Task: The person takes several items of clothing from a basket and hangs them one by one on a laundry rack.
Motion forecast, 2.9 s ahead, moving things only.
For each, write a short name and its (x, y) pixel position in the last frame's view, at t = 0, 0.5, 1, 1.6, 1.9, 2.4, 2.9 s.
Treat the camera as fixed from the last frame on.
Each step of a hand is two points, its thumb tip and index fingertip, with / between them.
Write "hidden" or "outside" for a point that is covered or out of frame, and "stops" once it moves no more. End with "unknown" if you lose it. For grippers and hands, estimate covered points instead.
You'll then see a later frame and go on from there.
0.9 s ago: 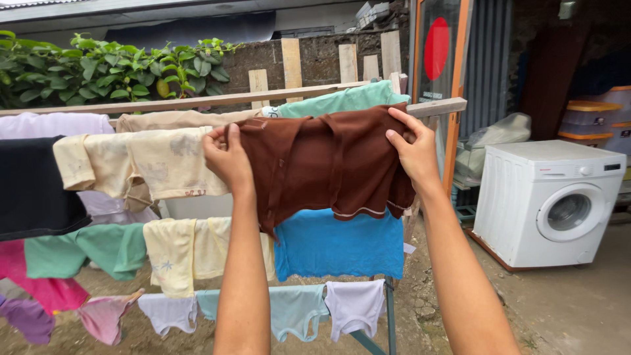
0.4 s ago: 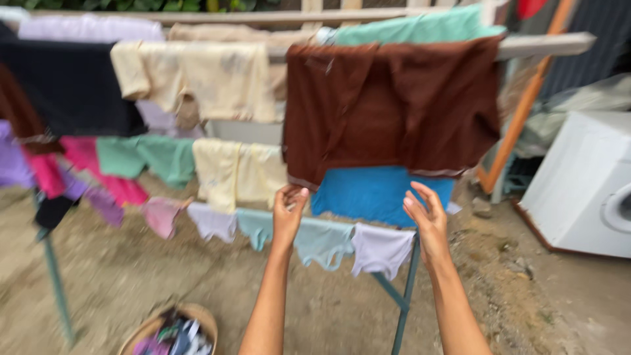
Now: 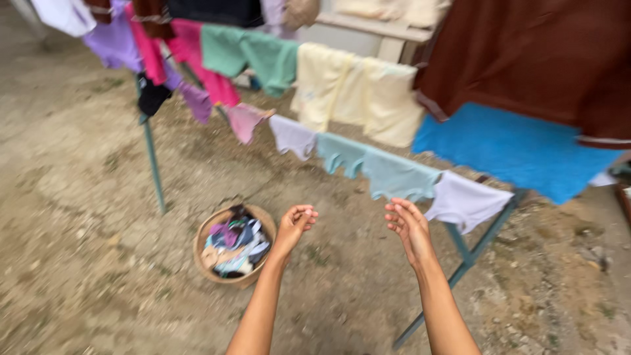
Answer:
woven basket of clothes: (235, 245) (235, 245) (235, 245) (245, 243) (248, 249) (211, 232) (130, 188)
left hand: (308, 210)/(312, 208) (185, 249)/(189, 246) (189, 264)/(192, 260) (210, 253)/(204, 251) (213, 259)/(211, 260) (164, 253)/(165, 251) (64, 225)/(59, 221)
right hand: (399, 207)/(394, 201) (289, 235)/(287, 232) (262, 249)/(269, 244) (277, 252)/(289, 243) (282, 259)/(288, 251) (257, 232)/(256, 229) (194, 177)/(197, 169)

